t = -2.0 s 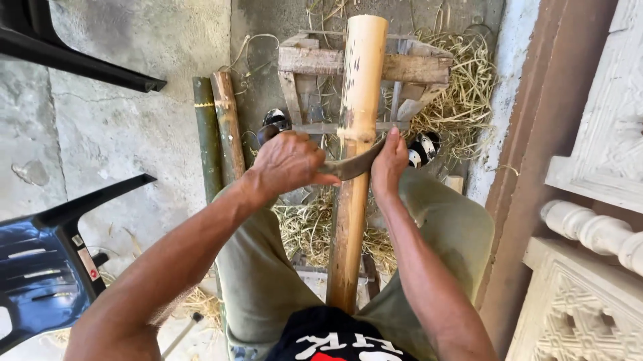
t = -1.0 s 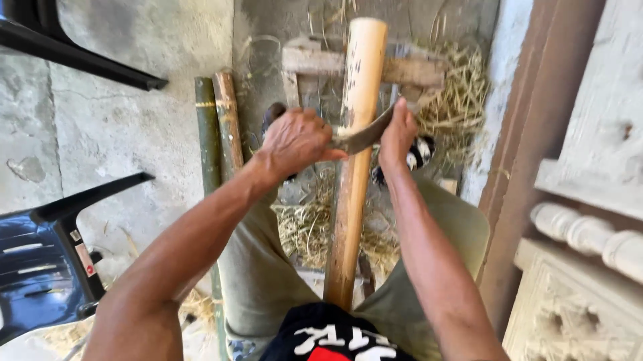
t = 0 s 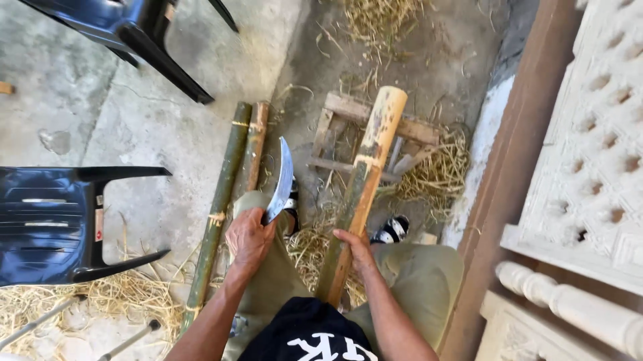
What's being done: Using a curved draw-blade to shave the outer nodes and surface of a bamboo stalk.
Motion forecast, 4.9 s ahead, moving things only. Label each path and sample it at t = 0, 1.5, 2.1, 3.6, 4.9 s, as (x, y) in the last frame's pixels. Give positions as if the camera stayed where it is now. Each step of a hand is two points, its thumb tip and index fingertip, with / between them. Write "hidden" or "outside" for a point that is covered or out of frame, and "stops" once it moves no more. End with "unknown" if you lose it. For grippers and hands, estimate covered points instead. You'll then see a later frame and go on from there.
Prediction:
curved draw-blade: (282, 186) (349, 182) (396, 119) (384, 134) (383, 133)
partly shaved bamboo stalk: (362, 191) (371, 167) stops
left hand: (278, 214)/(262, 221) (326, 193)/(312, 203) (390, 121)/(366, 122) (376, 134)/(357, 136) (376, 135)/(352, 136)
right hand: (336, 230)/(339, 226) (409, 194)/(421, 190) (408, 128)/(415, 137) (393, 143)/(402, 150) (390, 142)/(395, 147)

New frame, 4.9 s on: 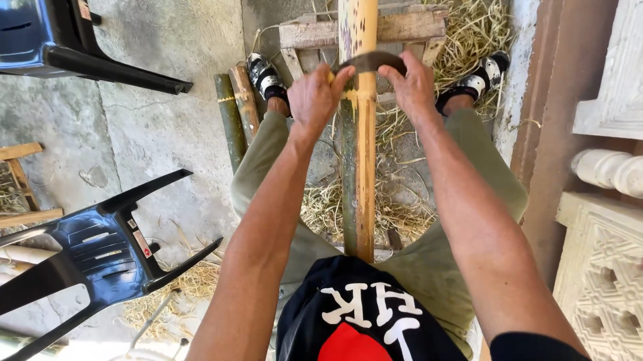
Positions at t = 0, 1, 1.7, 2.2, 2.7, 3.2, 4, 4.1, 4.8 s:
curved draw-blade: (366, 61) (365, 120) (370, 135) (368, 122) (370, 95) (359, 224) (372, 123) (372, 142) (373, 94)
left hand: (354, 70)/(328, 83) (347, 129)/(330, 139) (355, 147)/(335, 158) (348, 133)/(327, 145) (357, 106)/(331, 118) (349, 225)/(326, 229) (357, 133)/(334, 143) (356, 154)/(334, 164) (360, 103)/(334, 109)
right hand: (380, 69)/(391, 70) (381, 123)/(386, 121) (388, 141)/(392, 140) (381, 128)/(385, 125) (382, 101)/(389, 97) (400, 213)/(392, 219) (383, 129)/(387, 128) (385, 147)/(387, 146) (382, 101)/(388, 99)

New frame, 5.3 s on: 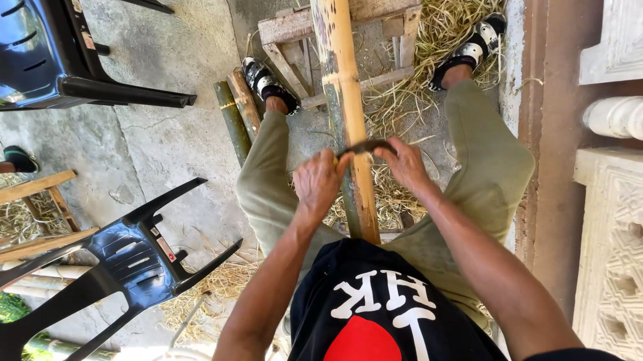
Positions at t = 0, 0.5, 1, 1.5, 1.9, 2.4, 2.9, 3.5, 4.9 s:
curved draw-blade: (362, 146) (352, 113) (361, 142) (358, 132) (343, 16) (353, 84) (358, 186) (344, 51) (343, 35)
left hand: (351, 157)/(331, 166) (336, 125)/(318, 138) (349, 151)/(328, 162) (341, 140)/(329, 146) (326, 24)/(313, 44) (341, 93)/(324, 106) (341, 193)/(323, 196) (333, 62)/(319, 76) (330, 48)/(321, 62)
right hand: (377, 148)/(380, 151) (371, 119)/(376, 123) (381, 144)/(390, 148) (378, 137)/(387, 138) (359, 18)/(380, 17) (374, 89)/(391, 86) (380, 196)/(391, 202) (359, 53)/(380, 48) (358, 38)/(377, 33)

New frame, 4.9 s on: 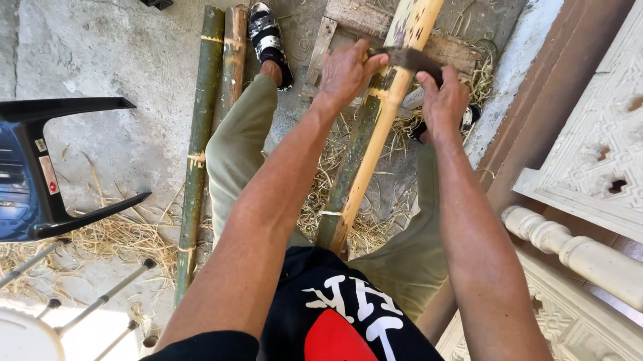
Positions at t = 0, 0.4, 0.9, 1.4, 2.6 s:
curved draw-blade: (404, 57) (376, 126) (347, 170) (397, 60) (399, 62)
left hand: (388, 61)/(367, 67) (361, 129)/(346, 130) (330, 170)/(311, 168) (381, 61)/(362, 66) (382, 64)/(363, 72)
right hand: (417, 69)/(430, 75) (390, 141)/(407, 150) (361, 184)/(374, 195) (414, 77)/(427, 78) (417, 79)/(429, 81)

